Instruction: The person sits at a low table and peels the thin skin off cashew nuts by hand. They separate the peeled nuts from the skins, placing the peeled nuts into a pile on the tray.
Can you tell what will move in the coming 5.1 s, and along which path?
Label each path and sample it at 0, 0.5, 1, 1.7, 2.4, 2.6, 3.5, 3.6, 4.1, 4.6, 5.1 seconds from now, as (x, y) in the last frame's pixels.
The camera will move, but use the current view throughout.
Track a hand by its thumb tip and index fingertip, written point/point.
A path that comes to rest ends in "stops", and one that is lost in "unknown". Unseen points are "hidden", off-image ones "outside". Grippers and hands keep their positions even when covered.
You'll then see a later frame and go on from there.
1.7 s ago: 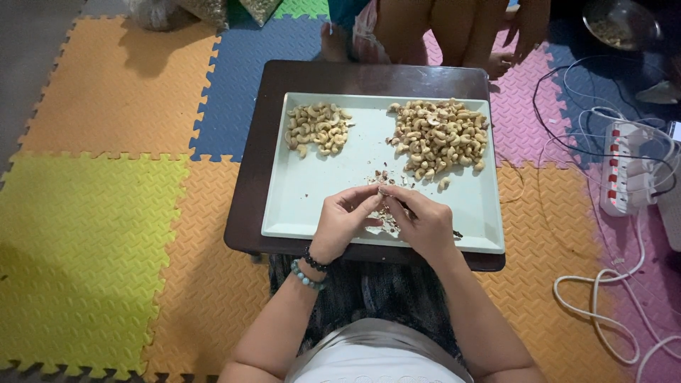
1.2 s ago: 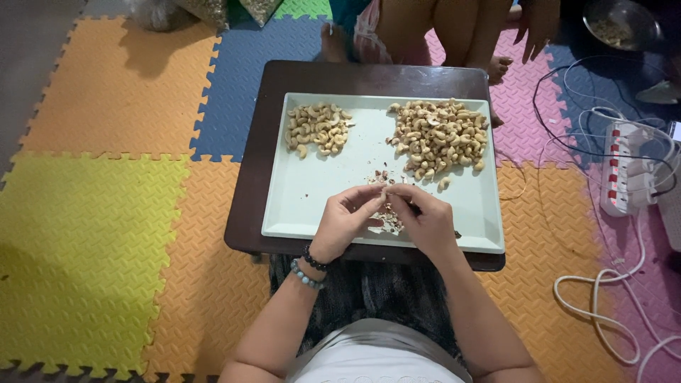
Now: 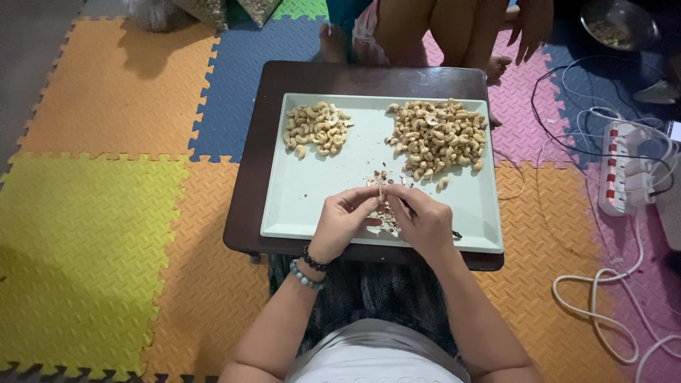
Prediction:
small black-handled knife: (456, 235) (458, 234) (456, 234) (455, 236) (609, 231) (520, 212) (457, 226) stops
left hand: (379, 200)/(381, 188) (378, 197)/(379, 185) (378, 194)/(376, 178) (379, 194)/(376, 182) (382, 144)/(385, 143) (401, 159)/(396, 153) (375, 184)/(375, 177) (375, 186)/(375, 178) (372, 184)/(372, 179) (372, 188)/(372, 180) (381, 192)/(376, 181)
right hand: (388, 195)/(385, 187) (390, 193)/(383, 187) (386, 198)/(380, 187) (386, 195)/(382, 188) (606, 202)/(627, 187) (511, 187)/(517, 174) (385, 190)/(379, 182) stops

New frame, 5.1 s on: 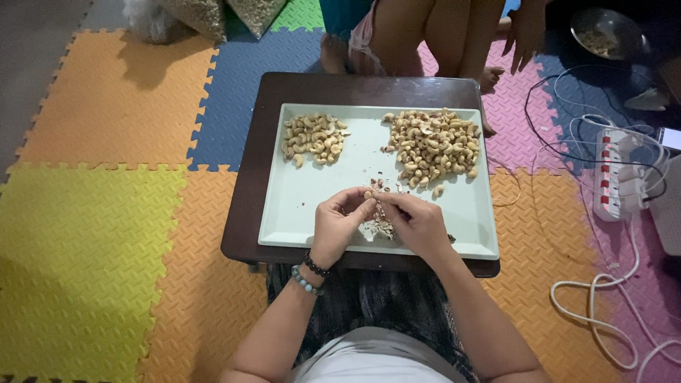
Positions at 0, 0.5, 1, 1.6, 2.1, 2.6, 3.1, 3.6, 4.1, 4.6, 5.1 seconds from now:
left hand: (378, 201)/(373, 190) (374, 194)/(366, 189) (365, 192)/(367, 184) (365, 190)/(367, 185) (367, 190)/(370, 183) (372, 195)/(366, 176) (372, 191)/(370, 176) (376, 195)/(372, 183) stops

